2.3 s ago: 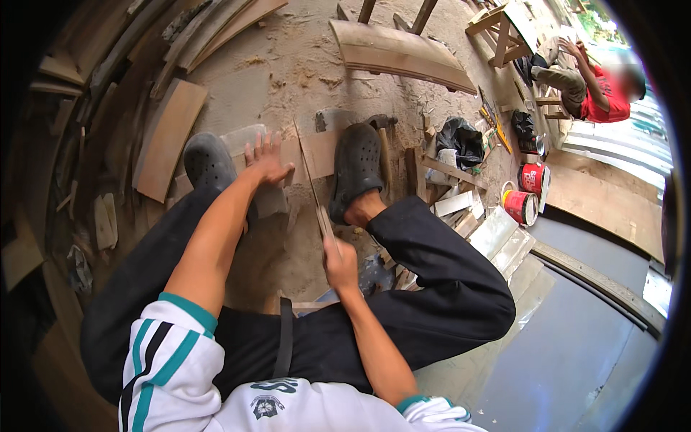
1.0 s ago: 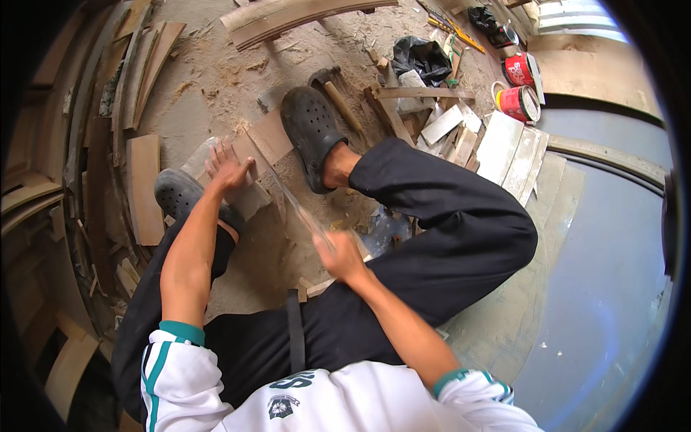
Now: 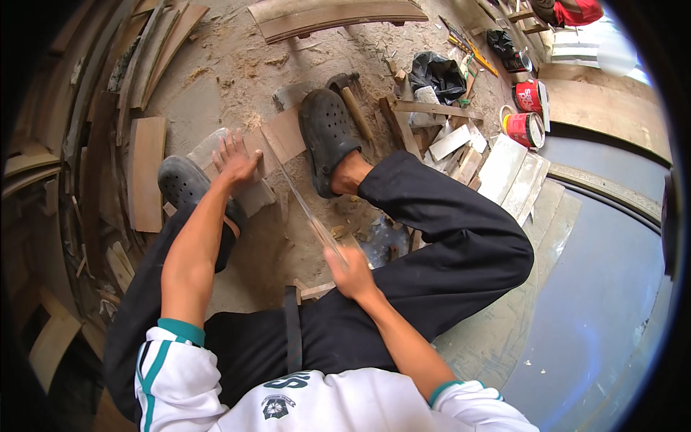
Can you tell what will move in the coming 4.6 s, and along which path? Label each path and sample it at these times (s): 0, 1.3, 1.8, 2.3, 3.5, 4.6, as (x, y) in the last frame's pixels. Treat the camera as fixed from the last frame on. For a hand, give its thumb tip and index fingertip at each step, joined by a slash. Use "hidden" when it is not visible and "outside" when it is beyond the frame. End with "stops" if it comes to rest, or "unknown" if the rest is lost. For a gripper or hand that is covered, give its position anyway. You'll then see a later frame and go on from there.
hand saw with wooden handle: (306, 211) (310, 210) (300, 186) (305, 200) (302, 212) (291, 175)
right hand: (328, 247)/(335, 259) (330, 240)/(328, 256) (322, 212)/(325, 237) (325, 226)/(331, 249) (315, 234)/(319, 248) (310, 212)/(317, 230)

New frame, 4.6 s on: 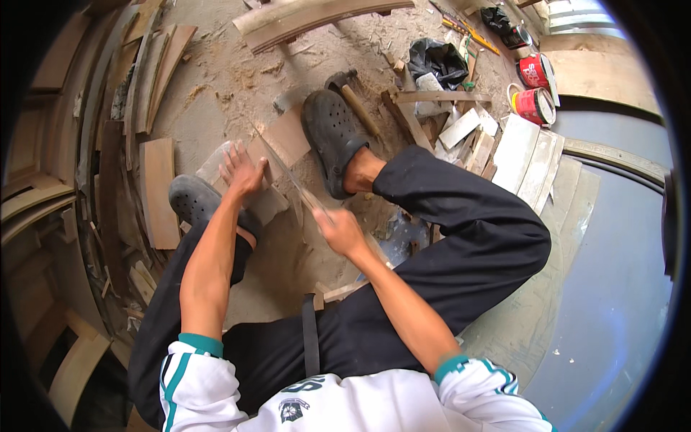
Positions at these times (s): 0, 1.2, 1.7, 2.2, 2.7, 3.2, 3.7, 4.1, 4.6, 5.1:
hand saw with wooden handle: (295, 181) (312, 205) (320, 207) (304, 185) (303, 188) (317, 208) (299, 181) (297, 174) (297, 179) (315, 208)
right hand: (318, 216)/(328, 232) (332, 230)/(342, 248) (340, 231)/(353, 247) (327, 214)/(339, 230) (327, 220)/(338, 235) (333, 228)/(344, 244) (324, 209)/(335, 226) (317, 202)/(329, 220) (320, 207)/(332, 227) (334, 228)/(345, 249)

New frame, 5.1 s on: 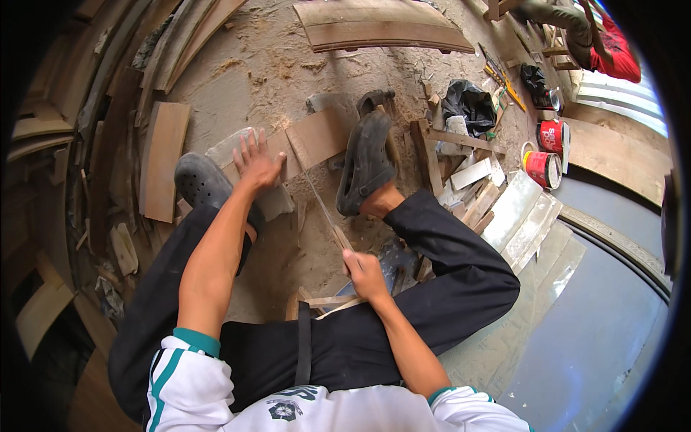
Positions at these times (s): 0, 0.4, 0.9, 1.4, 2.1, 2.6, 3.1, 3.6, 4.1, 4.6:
hand saw with wooden handle: (329, 219) (333, 220) (326, 198) (314, 176) (322, 197) (324, 186) (323, 199) (334, 220) (325, 187) (319, 178)
right hand: (344, 244)/(347, 265) (345, 244)/(348, 263) (340, 229)/(344, 245) (330, 212)/(332, 231) (338, 233)/(341, 249) (339, 221)/(344, 240) (340, 232)/(344, 248) (345, 245)/(350, 260) (339, 217)/(343, 239) (337, 208)/(342, 230)

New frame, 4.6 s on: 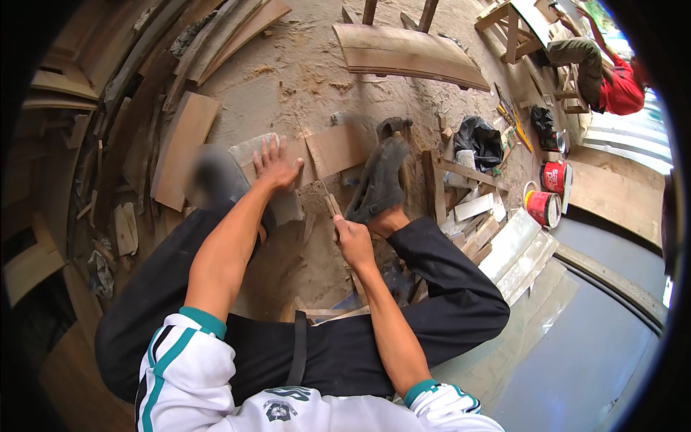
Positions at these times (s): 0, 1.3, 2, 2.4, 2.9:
hand saw with wooden handle: (326, 191) (328, 218) (321, 190) (343, 246) (391, 285)
right hand: (340, 221)/(342, 244) (339, 252)/(342, 269) (329, 223)/(330, 241) (355, 282)/(353, 299) (404, 342)/(389, 348)

